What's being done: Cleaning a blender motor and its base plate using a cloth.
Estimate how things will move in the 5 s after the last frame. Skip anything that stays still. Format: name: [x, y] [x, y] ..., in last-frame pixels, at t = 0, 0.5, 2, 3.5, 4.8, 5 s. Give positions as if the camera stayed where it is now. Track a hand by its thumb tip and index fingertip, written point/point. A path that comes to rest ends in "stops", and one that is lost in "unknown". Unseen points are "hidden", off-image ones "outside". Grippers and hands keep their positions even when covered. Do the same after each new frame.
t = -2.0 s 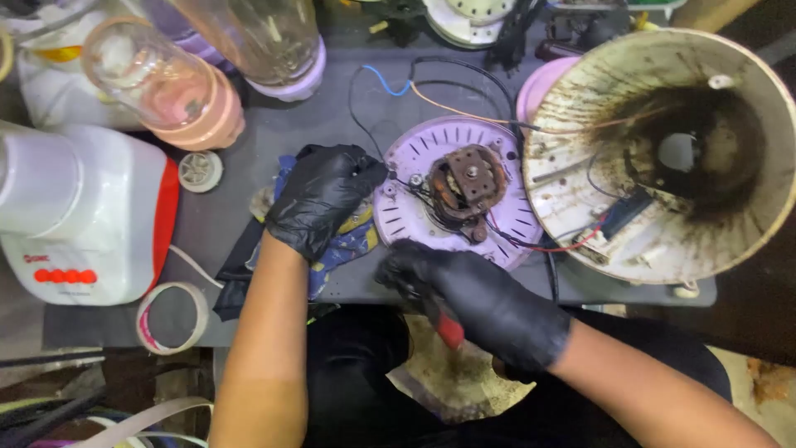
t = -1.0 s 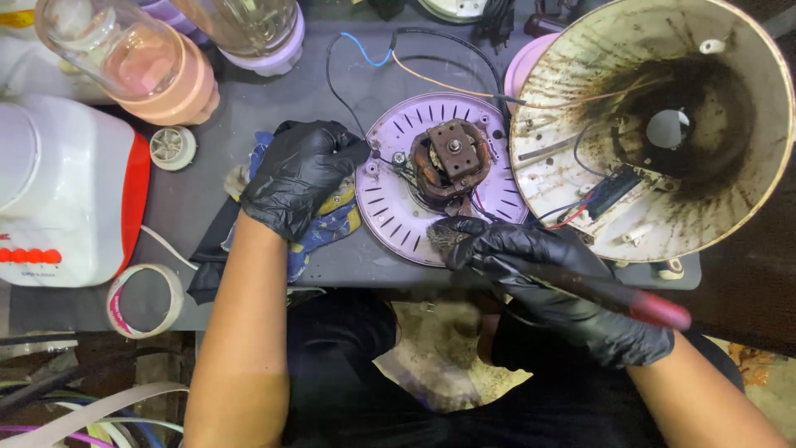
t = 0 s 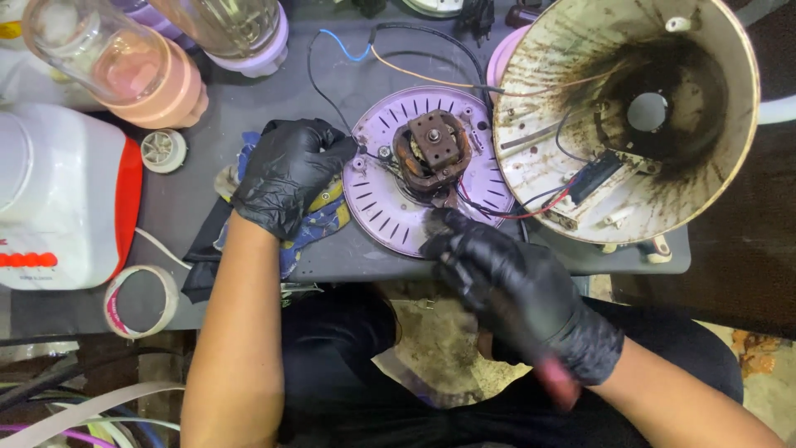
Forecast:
red-tipped paintbrush: [498, 306] [388, 318] [298, 200] [314, 188] stops
stained white and blue cloth: [311, 215] [311, 215] [260, 227] [428, 280] [428, 290] [438, 301]
black satin cloth: [208, 253] [208, 253] [193, 168] [360, 304] hidden hidden
left hand: [349, 141]/[348, 155] [310, 128]/[311, 132] [242, 177]/[218, 166] [398, 285]/[405, 249] [443, 289]/[450, 256] [448, 290]/[466, 235]
right hand: [467, 276]/[461, 239] [367, 309]/[354, 290] [295, 206]/[271, 170] [458, 262]/[416, 315] [456, 332]/[440, 249] [448, 300]/[437, 269]

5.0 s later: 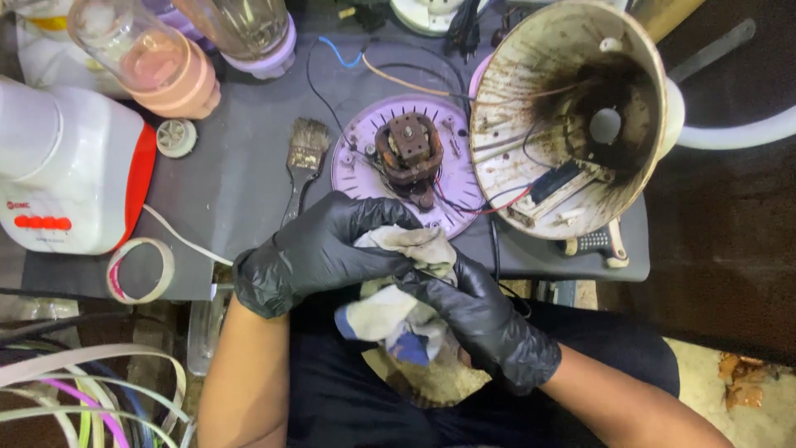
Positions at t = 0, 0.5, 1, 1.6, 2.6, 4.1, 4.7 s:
stained white and blue cloth: [404, 289] [425, 283] [403, 274] [394, 265] [378, 269] [340, 272] [378, 285]
black satin cloth: hidden hidden hidden hidden [269, 272] [228, 165] [228, 165]
left hand: [401, 267]/[422, 221] [364, 253]/[357, 214] [374, 365]/[353, 366] [391, 298]/[376, 303] [239, 263]/[216, 283] [325, 228]/[330, 215] [351, 264]/[356, 255]
right hand: [407, 281]/[400, 255] [448, 267]/[428, 253] [397, 257]/[397, 217] [409, 252]/[420, 215] [409, 277]/[397, 238] [387, 273]/[379, 229] [425, 264]/[415, 249]

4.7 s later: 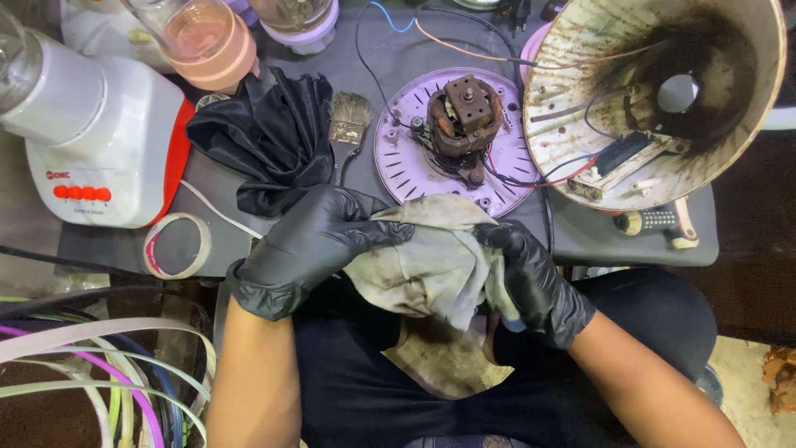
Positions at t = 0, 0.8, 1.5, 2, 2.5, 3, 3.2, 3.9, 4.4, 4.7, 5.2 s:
stained white and blue cloth: [429, 259] [420, 258] [422, 266] [461, 258] [442, 263] [404, 174] [395, 166] [419, 190] [405, 160] [398, 143] [407, 155]
left hand: [410, 231]/[412, 223] [402, 235]/[407, 209] [423, 210]/[424, 205] [422, 280]/[436, 230] [391, 286]/[417, 286] [358, 214]/[352, 230] [367, 219]/[366, 220] [367, 214]/[366, 217] [370, 212]/[371, 213] [365, 214]/[371, 199] [374, 212]/[376, 201]
right hand: [474, 241]/[461, 226] [448, 251]/[440, 234] [446, 245]/[437, 236] [450, 260]/[462, 264] [404, 253]/[406, 258] [363, 209]/[368, 161] [354, 196]/[367, 179] [390, 246]/[401, 217] [381, 202]/[382, 156] [382, 169]/[377, 136] [390, 189]/[389, 148]

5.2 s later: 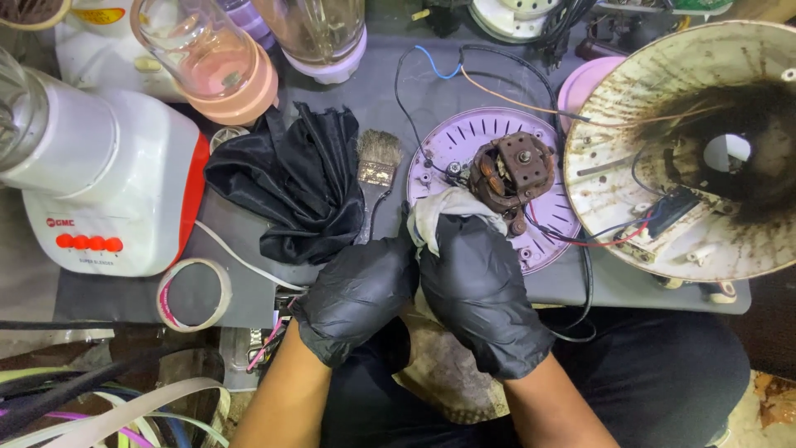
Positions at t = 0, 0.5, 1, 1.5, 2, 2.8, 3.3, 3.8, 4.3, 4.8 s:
stained white and blue cloth: [448, 210] [436, 197] [430, 197] [463, 244] [454, 251] [454, 235] [449, 213] [448, 215] [459, 244] [435, 205]
left hand: [413, 270]/[413, 255] [410, 271]/[408, 261] [410, 275]/[406, 269] [404, 275]/[412, 239] [407, 278]/[404, 270] [416, 276]/[409, 268] [407, 274]/[405, 269] [410, 273]/[407, 272] [411, 270]/[407, 270] [419, 273]/[415, 268]
right hand: [430, 245]/[429, 201] [407, 210]/[408, 191] [403, 214]/[403, 183] [447, 284]/[441, 261] [462, 260]/[462, 230] [436, 251]/[437, 227] [424, 247]/[416, 201] [427, 245]/[414, 213] [426, 291]/[437, 250] [417, 231]/[403, 203]

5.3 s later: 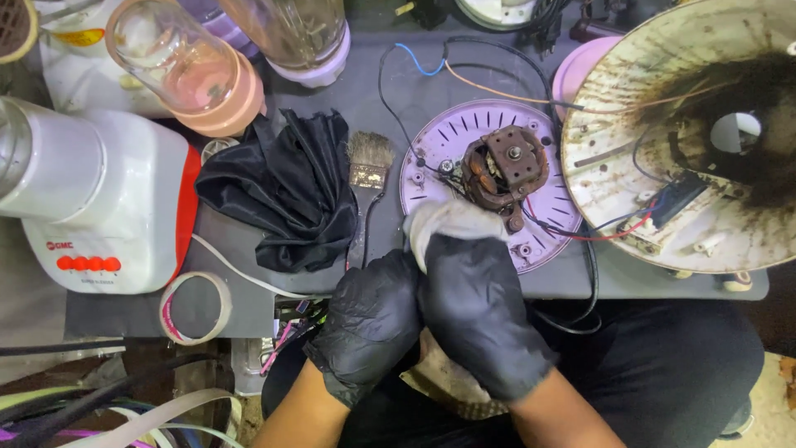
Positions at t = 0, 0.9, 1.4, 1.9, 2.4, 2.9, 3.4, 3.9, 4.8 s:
stained white and blue cloth: [450, 225] [449, 222] [457, 254] [441, 208] [437, 208] [449, 243] [434, 206] [455, 259] [445, 212]
left hand: [420, 284]/[415, 280] [413, 289]/[408, 287] [413, 291]/[409, 289] [401, 294]/[398, 292] [403, 295]/[397, 291] [404, 296]/[401, 287] [400, 294]/[394, 289] [404, 289]/[403, 281] [402, 295]/[397, 291]
right hand: [428, 270]/[423, 222] [425, 258]/[428, 218] [460, 260]/[451, 231] [424, 240]/[429, 206] [420, 238]/[429, 204] [420, 283]/[427, 232] [412, 253]/[415, 213] [424, 302]/[440, 262] [402, 245]/[421, 231]

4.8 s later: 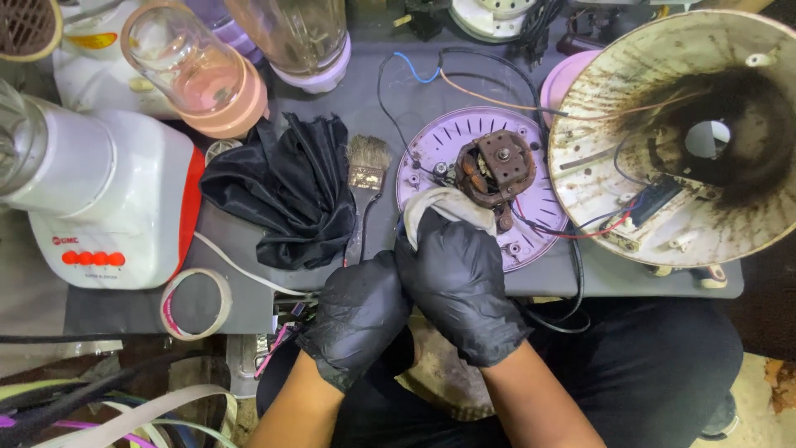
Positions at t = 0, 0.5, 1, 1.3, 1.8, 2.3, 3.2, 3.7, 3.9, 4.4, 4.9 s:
stained white and blue cloth: [442, 207] [437, 201] [471, 266] [497, 294] [502, 294] [515, 296] [475, 244] [487, 254] [469, 258] [456, 262] [479, 265]
left hand: [400, 287]/[395, 283] [404, 283]/[397, 277] [400, 277]/[392, 281] [405, 265]/[396, 276] [432, 266]/[436, 234] [394, 243]/[402, 223] [417, 261]/[407, 259] [419, 224]/[401, 249] [418, 223]/[400, 249] [402, 229]/[394, 257] [419, 219]/[407, 249]
right hand: [400, 237]/[418, 224] [395, 225]/[412, 214] [469, 261]/[458, 266] [517, 292]/[502, 258] [504, 282]/[509, 237] [500, 312]/[513, 277] [412, 290]/[455, 265] [451, 286]/[463, 250] [469, 284]/[459, 257] [453, 294]/[447, 273] [463, 315]/[463, 274]

